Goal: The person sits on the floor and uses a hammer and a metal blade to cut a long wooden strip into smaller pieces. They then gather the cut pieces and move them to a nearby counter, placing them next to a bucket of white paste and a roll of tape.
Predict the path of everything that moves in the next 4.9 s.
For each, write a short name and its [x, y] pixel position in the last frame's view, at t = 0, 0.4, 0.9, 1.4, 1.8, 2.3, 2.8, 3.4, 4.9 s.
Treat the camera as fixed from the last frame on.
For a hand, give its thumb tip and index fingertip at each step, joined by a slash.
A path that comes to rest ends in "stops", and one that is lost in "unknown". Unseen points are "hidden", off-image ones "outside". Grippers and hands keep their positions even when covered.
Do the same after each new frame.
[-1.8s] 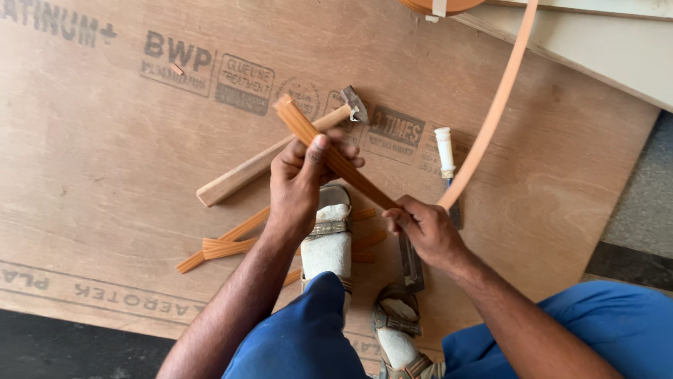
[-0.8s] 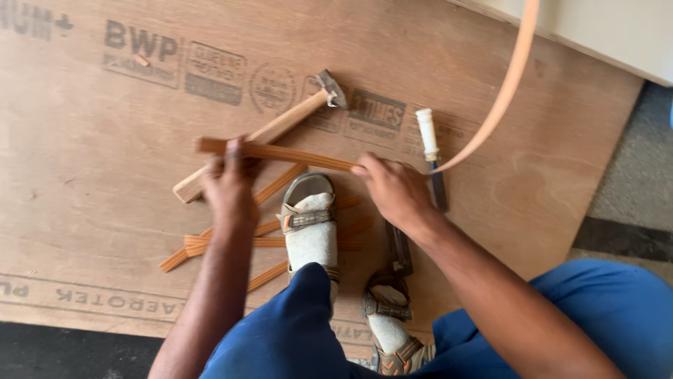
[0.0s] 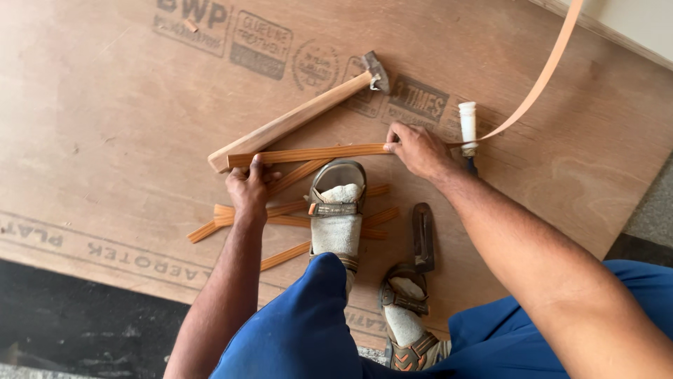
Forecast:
wooden-handled hammer: [303, 114] [303, 114] [303, 114] [303, 114] [303, 114] [303, 114] [303, 114] [303, 114] [320, 190]
long wood-grain edging strip: [452, 145] [423, 161] [427, 158] [452, 146] [461, 143] [457, 151] [453, 150] [457, 150] [473, 151]
left hand: [258, 154]/[260, 162] [230, 190]/[235, 199] [228, 191]/[233, 197] [231, 182]/[236, 190] [240, 180]/[244, 187] [239, 184]/[244, 191] [248, 180]/[248, 189] [233, 180]/[237, 188] [315, 210]/[306, 194]
right hand: [383, 147]/[392, 143] [367, 175]/[365, 172] [377, 189]/[376, 169] [382, 158]/[386, 165] [384, 160]/[387, 163] [382, 167]/[391, 166] [382, 167]/[393, 161] [383, 166]/[395, 158] [382, 168]/[400, 166]

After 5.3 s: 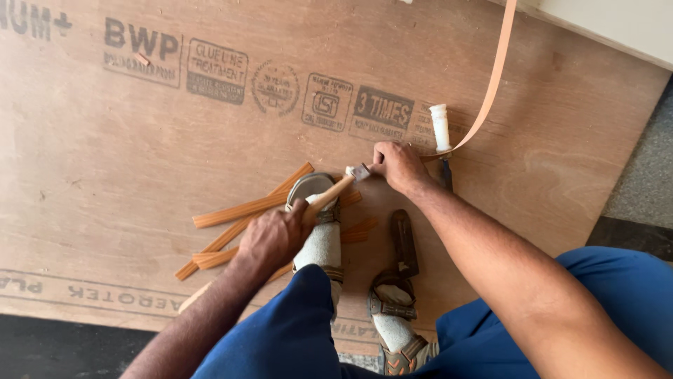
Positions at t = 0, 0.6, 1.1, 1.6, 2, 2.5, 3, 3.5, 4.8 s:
wooden-handled hammer: [305, 214] [308, 218] [309, 217] [309, 216] [309, 216] [312, 215] [309, 215] [313, 249] [295, 212]
slotted metal blade: [404, 243] [402, 240] [405, 202] [417, 181] [403, 183] [394, 181] [381, 185] [380, 185] [388, 181]
left hand: [313, 219]/[300, 212] [320, 221]/[304, 213] [320, 220]/[306, 212] [320, 219]/[305, 210] [320, 218]/[306, 208] [323, 218]/[308, 209] [322, 219]/[304, 208] [309, 254]/[300, 233] [304, 225]/[290, 209]
right hand: [371, 164]/[379, 163] [381, 219]/[407, 205] [407, 193]/[400, 182] [437, 179]/[442, 162] [412, 184]/[414, 171] [390, 180]/[389, 166] [374, 178]/[371, 168] [369, 174]/[366, 163] [382, 180]/[378, 169]

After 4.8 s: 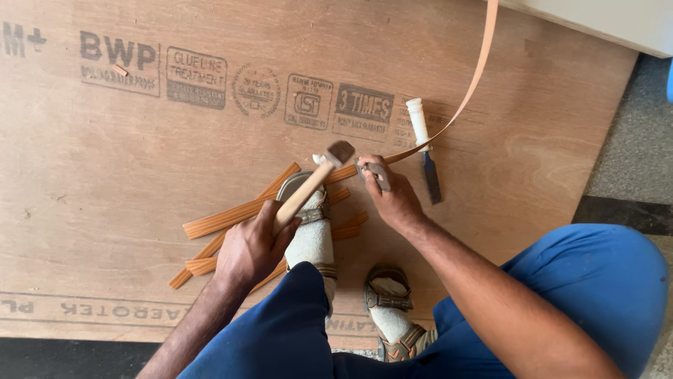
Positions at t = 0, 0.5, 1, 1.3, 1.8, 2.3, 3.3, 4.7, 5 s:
wooden-handled hammer: [286, 212] [273, 224] [233, 157] [227, 151] stops
slotted metal blade: [375, 175] [369, 177] [400, 178] [391, 182] [401, 193] stops
bunch of short wood-grain strips: [219, 247] [219, 247] [219, 247] [219, 247] [231, 241] [245, 253] [235, 237] hidden hidden
left hand: [296, 224]/[281, 209] [295, 230]/[282, 207] [250, 153]/[233, 145] [261, 183]/[247, 153] [246, 203]/[239, 194] [263, 243]/[253, 235] [243, 238]/[237, 235] outside unknown
right hand: [371, 175]/[366, 164] [357, 180]/[353, 171] [397, 187]/[403, 181] [383, 197]/[399, 157] [344, 173]/[340, 143] [350, 187]/[343, 184] [355, 196]/[373, 151] unknown

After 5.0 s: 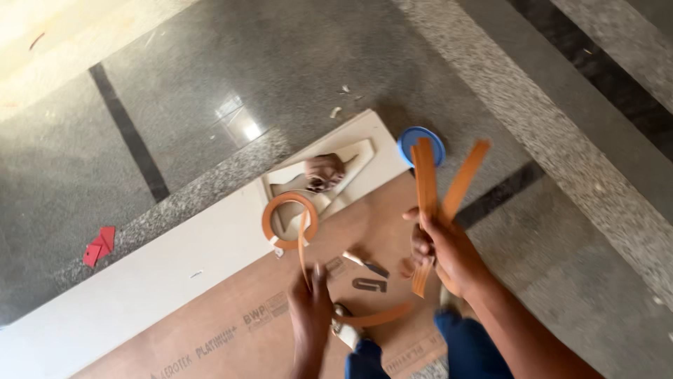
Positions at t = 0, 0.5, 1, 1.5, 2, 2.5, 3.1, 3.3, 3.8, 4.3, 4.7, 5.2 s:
bunch of short wood-grain strips: [432, 211] [594, 124] outside outside outside outside outside outside outside outside outside outside
left hand: [320, 272]/[329, 269] [558, 138]/[557, 132] [671, 28]/[668, 19] outside outside outside outside outside outside outside outside outside
right hand: [424, 209]/[403, 214] [576, 142]/[554, 151] outside/[662, 37] outside outside outside outside outside outside outside outside outside

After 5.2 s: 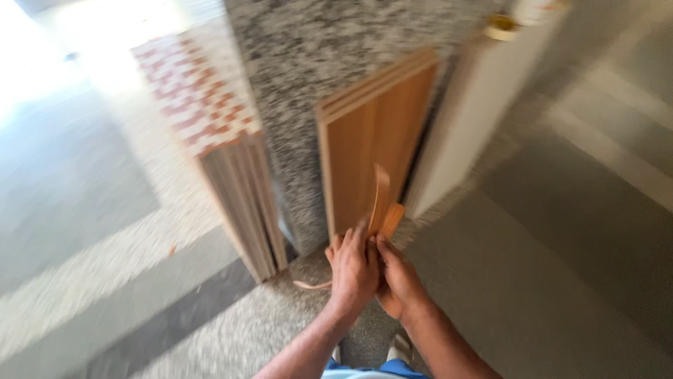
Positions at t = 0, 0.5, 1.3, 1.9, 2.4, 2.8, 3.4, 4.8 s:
bunch of short wood-grain strips: [373, 232] [334, 217] [367, 168] [395, 174] [397, 180] [391, 181] [549, 101] [526, 102]
white paste jar with stick: [534, 9] [534, 9] [534, 9] [534, 9] [534, 9] [534, 9] [534, 9] [515, 22]
roll of masking tape: [502, 27] [502, 27] [502, 27] [502, 27] [502, 27] [502, 27] [502, 27] [534, 58]
left hand: [369, 240]/[366, 218] [357, 255]/[332, 239] [355, 252]/[365, 263] [399, 233]/[402, 246] [404, 223]/[400, 229] [399, 213]/[395, 221] [492, 105]/[481, 90] [523, 52]/[499, 19]
right hand: [384, 239]/[362, 237] [328, 195]/[309, 202] [373, 114]/[358, 91] [408, 92]/[395, 108] [387, 113]/[372, 119] [383, 124]/[374, 121] [551, 79]/[544, 68] [525, 60]/[515, 68]

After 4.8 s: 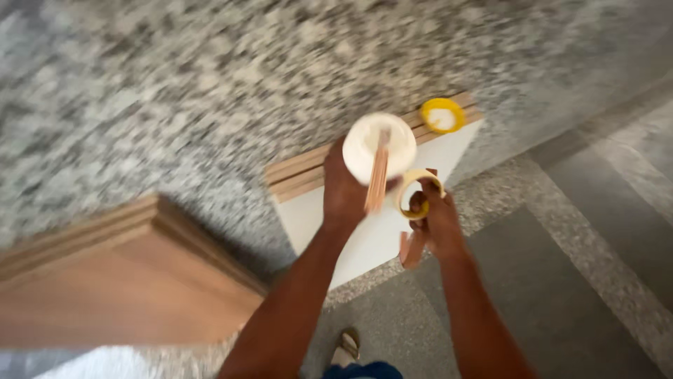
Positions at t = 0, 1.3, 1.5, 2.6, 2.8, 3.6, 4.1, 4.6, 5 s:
bunch of short wood-grain strips: [416, 238] outside outside outside outside outside outside outside outside
white paste jar with stick: [379, 151] outside outside outside stops
roll of masking tape: [420, 194] outside outside outside outside outside stops
left hand: [399, 187]/[364, 138] outside outside outside outside outside outside outside outside
right hand: [427, 181]/[416, 185] outside outside outside outside outside outside outside outside

